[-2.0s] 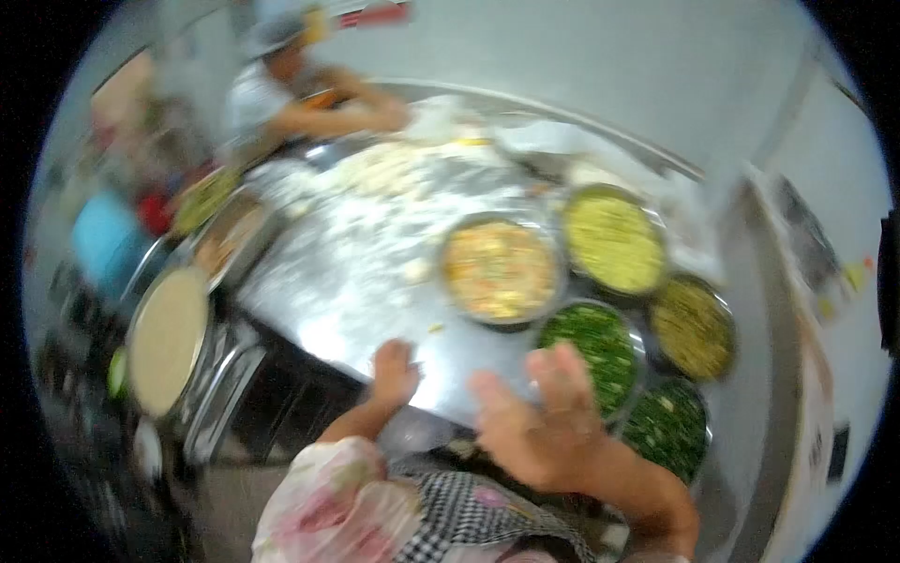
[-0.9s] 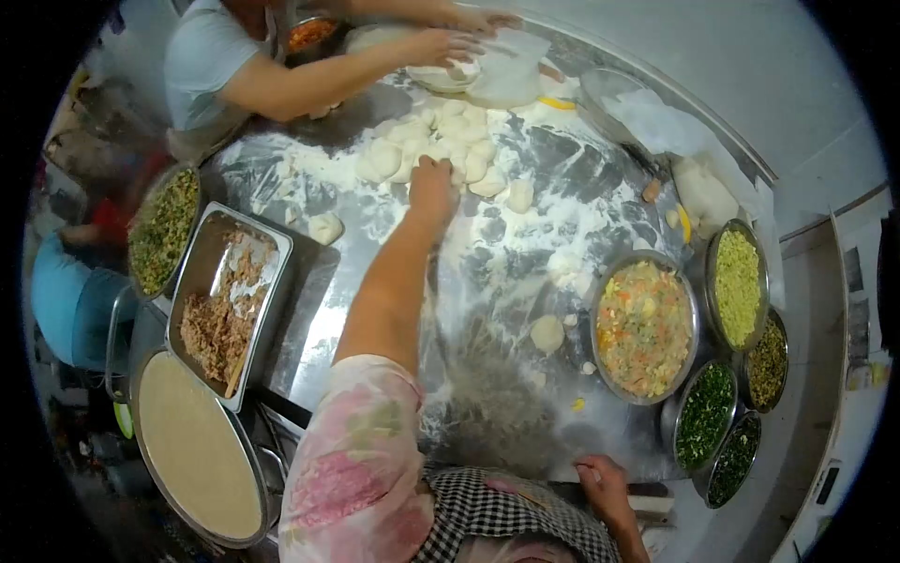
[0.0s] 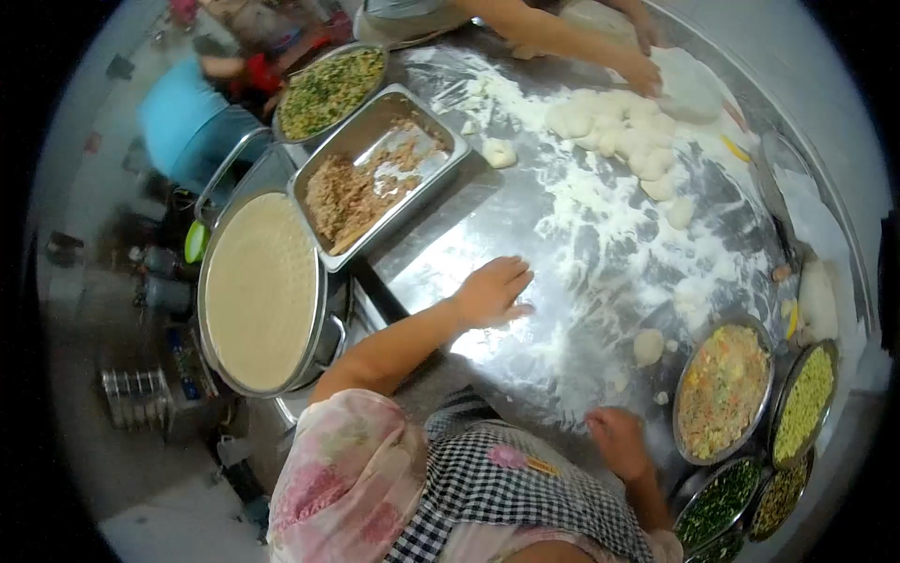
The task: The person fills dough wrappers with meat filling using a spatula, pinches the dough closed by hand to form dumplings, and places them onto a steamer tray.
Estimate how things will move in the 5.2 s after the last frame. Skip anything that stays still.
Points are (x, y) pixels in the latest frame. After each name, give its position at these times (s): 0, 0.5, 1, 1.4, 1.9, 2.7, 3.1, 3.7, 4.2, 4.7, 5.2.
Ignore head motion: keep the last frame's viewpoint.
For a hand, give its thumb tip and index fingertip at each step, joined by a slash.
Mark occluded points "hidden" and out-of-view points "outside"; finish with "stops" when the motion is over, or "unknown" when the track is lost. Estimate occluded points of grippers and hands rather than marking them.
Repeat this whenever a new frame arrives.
wooden spatula: (349, 239) (349, 239) (349, 239) (329, 248) (384, 202) (391, 123) (393, 179) (401, 218) (380, 216) (340, 209) (380, 202)
white dough wrapper: hidden (517, 264) (530, 282) (357, 310) (338, 299) (360, 289) (363, 296) (386, 267) (373, 249) (345, 215) (342, 247)
left hand: (532, 304)/(529, 272) (517, 241)/(512, 230) (512, 269)/(506, 267) (386, 303)/(383, 298) (346, 294)/(344, 279) (354, 280)/(357, 267) (377, 295)/(363, 277) (402, 266)/(393, 251) (388, 247)/(372, 234) (370, 216)/(340, 195) (362, 247)/(341, 231)
right hand: (594, 423)/(592, 416) (597, 424)/(595, 414) (561, 301)/(557, 297) (358, 264)/(363, 249) (412, 200)/(412, 196) (419, 142)/(437, 139) (432, 179)/(422, 169) (435, 216)/(428, 215) (410, 219)/(399, 209) (403, 217)/(367, 206) (430, 198)/(417, 194)

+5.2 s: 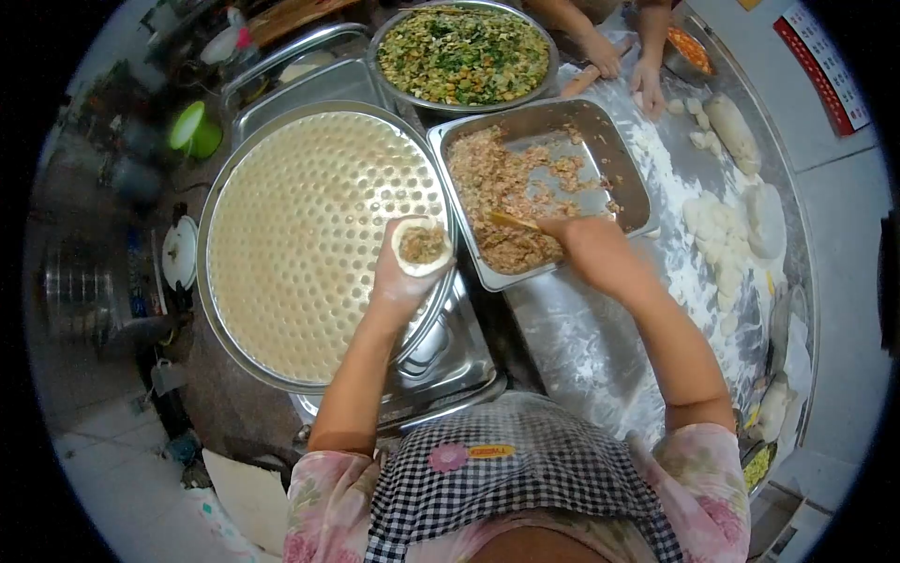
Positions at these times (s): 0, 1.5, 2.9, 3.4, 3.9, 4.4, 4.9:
wooden spatula: (517, 222) (521, 258) (536, 196) (514, 222) (509, 229) (497, 260) (526, 213)
white dough wrapper: (420, 245) (459, 263) (488, 269) (420, 301) (435, 275) (468, 267) (436, 294)
left hand: (455, 259)/(424, 222) (498, 294)/(481, 223) (517, 305)/(496, 215) (447, 331)/(432, 264) (459, 299)/(443, 248) (495, 302)/(492, 234) (472, 298)/(470, 249)
right hand: (570, 245)/(548, 227) (604, 278)/(562, 251) (514, 273)/(506, 234) (560, 240)/(541, 225) (551, 246)/(534, 238) (562, 281)/(534, 260) (505, 290)/(499, 253)

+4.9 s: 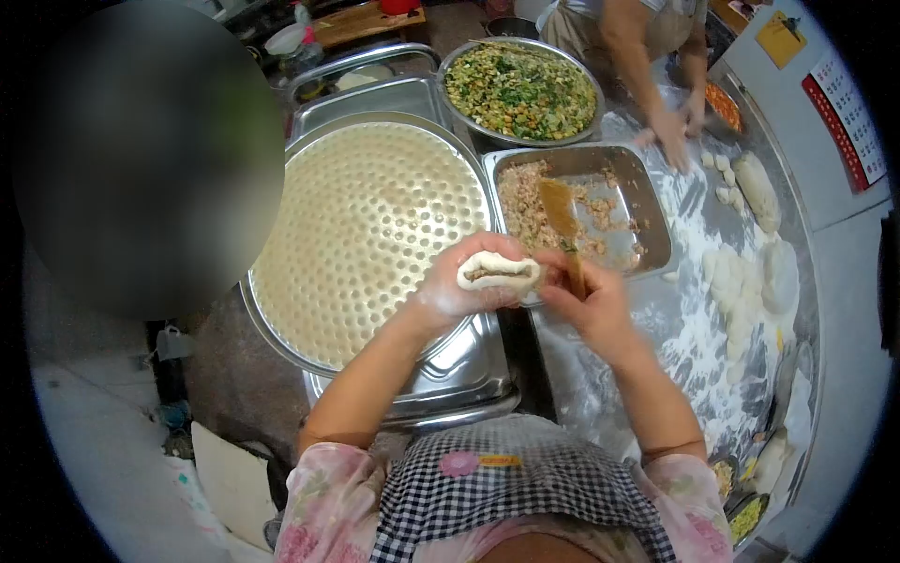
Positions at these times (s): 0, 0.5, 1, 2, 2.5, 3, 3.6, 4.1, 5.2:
wooden spatula: (567, 232) (460, 261) (417, 241) (573, 253) (639, 425) (674, 444) (661, 506) (659, 466) (697, 358)
white dough wrapper: (496, 273) (472, 295) (445, 271) (440, 262) (462, 248) (439, 266) stops
white dough wrapper: hidden hidden hidden (734, 373) (734, 373) (734, 373) (727, 383) (636, 391) (635, 384)
left hand: (514, 295)/(517, 255) (466, 311)/(464, 250) (439, 263)/(443, 232) (450, 268)/(450, 246) (538, 302)/(548, 275) (650, 455)/(666, 454) (734, 388)/(742, 389) (641, 413)/(662, 379) (640, 372)/(642, 364)
right hand: (541, 295)/(539, 264) (475, 305)/(468, 272) (444, 264)/(438, 248) (566, 276)/(566, 258) (627, 447)/(616, 450) (666, 464)/(657, 461) (660, 506)/(648, 500) (654, 476)/(645, 469) (660, 387)/(649, 381)

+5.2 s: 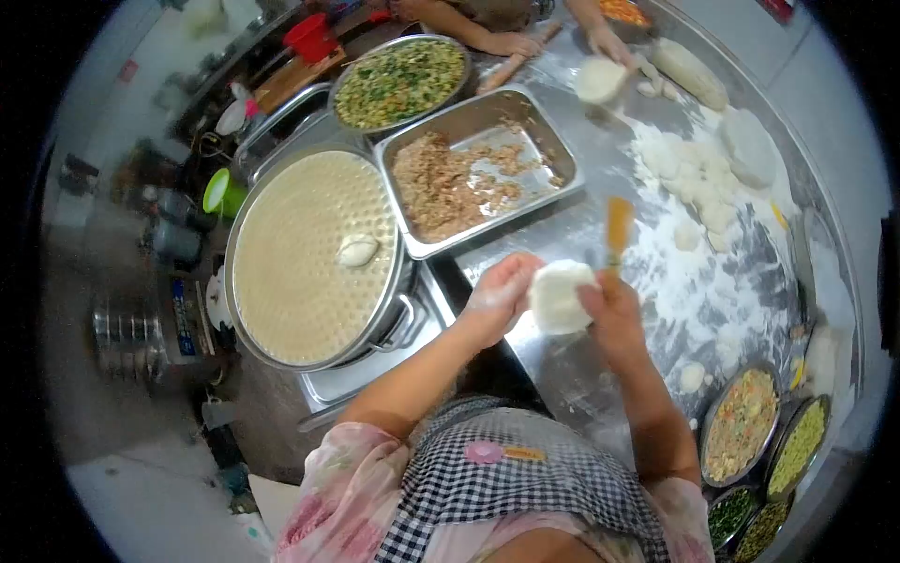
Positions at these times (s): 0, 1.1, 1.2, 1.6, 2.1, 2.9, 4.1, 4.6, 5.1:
wooden spatula: (616, 239) (443, 206) (441, 204) (419, 189) (373, 193) (433, 214) (425, 154) (366, 204) (393, 166)
white dough wrapper: (561, 296) (418, 265) (412, 259) (395, 203) (366, 207) (381, 254) (390, 196) (372, 211) (359, 222)
left hand: (543, 276)/(548, 267) (413, 254)/(418, 239) (410, 249)/(410, 235) (407, 192)/(396, 176) (382, 208)/(357, 174) (397, 260)/(378, 234) (396, 215)/(388, 163) (375, 244)/(378, 183) (357, 231)/(360, 200)
right hand: (579, 286)/(569, 285) (454, 209)/(457, 219) (453, 207)/(457, 217) (434, 193)/(425, 199) (438, 201)/(395, 188) (461, 209)/(445, 209) (438, 205)/(429, 192) (417, 202)/(379, 184) (392, 231)/(383, 197)

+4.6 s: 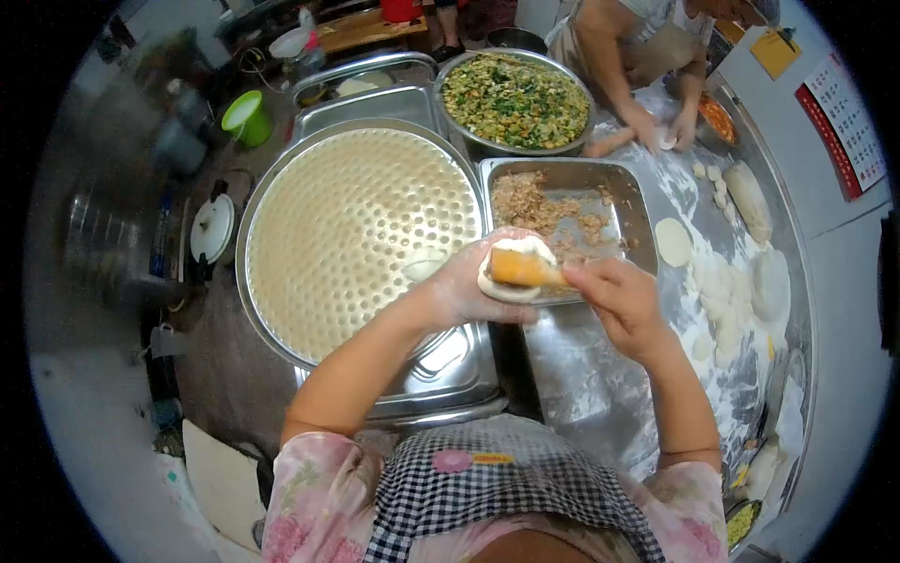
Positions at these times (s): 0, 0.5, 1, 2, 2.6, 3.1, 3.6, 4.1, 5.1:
wooden spatula: (532, 270) (569, 241) (454, 291) (375, 311) (361, 313) (629, 341) (681, 466) (665, 442) (649, 415)
white dough wrapper: (516, 269) (498, 275) (453, 313) (388, 332) (369, 331) (402, 315) stops
white dough wrapper: (702, 346) (702, 346) (702, 346) (702, 346) (702, 346) (702, 346) (705, 356) (627, 409) (609, 404)
left hand: (536, 325)/(542, 247) (516, 300)/(521, 259) (467, 326)/(466, 270) (394, 322)/(390, 310) (381, 321)/(379, 313) (563, 316)/(574, 300) (703, 358)/(712, 356) (621, 424)/(642, 413) (611, 401)/(606, 389)
right hand: (585, 294)/(566, 265) (543, 308)/(541, 264) (474, 326)/(467, 297) (405, 322)/(403, 307) (398, 322)/(395, 312) (625, 374)/(624, 357) (671, 477)/(670, 467) (658, 460)/(655, 450) (638, 434)/(631, 429)

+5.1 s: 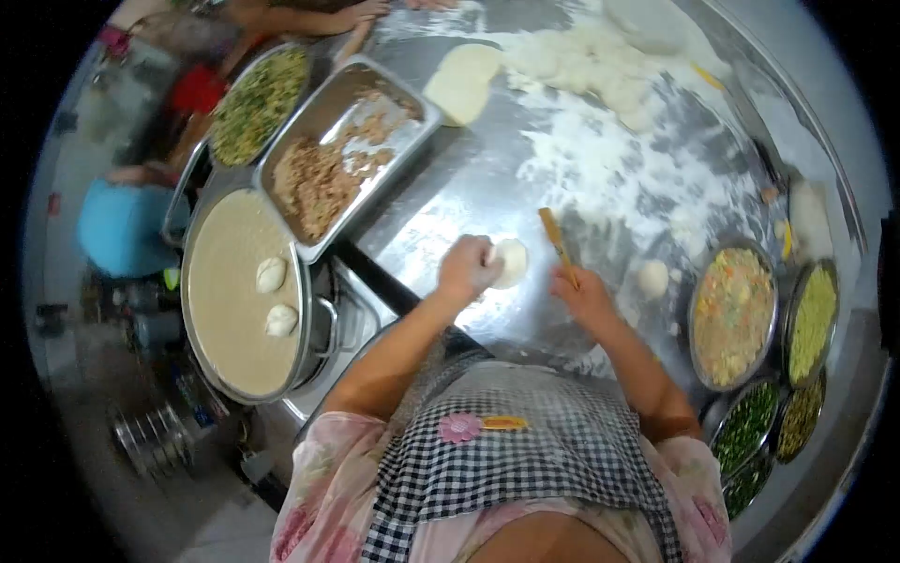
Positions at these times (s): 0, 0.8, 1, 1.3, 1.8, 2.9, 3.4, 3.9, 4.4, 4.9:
wooden spatula: (558, 245) (293, 172) (294, 182) (302, 183) (313, 203) (222, 227) (224, 191) (223, 247) (215, 229) (243, 316)
white dough wrapper: (506, 263) (312, 284) (319, 272) (327, 274) (289, 270) (230, 244) (217, 248) (213, 268) (215, 283) (249, 327)
left hand: (498, 260)/(486, 252) (305, 274)/(309, 256) (325, 267)/(324, 249) (344, 264)/(330, 248) (294, 261)/(286, 248) (245, 246)/(226, 217) (227, 266)/(214, 217) (229, 287)/(214, 238) (223, 288)/(216, 258) (246, 327)/(246, 288)
right hand: (557, 276)/(553, 274) (323, 176)/(314, 168) (319, 179)/(310, 175) (316, 182)/(308, 183) (319, 200)/(315, 206) (262, 208)/(219, 216) (244, 241)/(239, 216) (251, 237)/(219, 236) (232, 281)/(227, 249) (255, 313)/(240, 305)

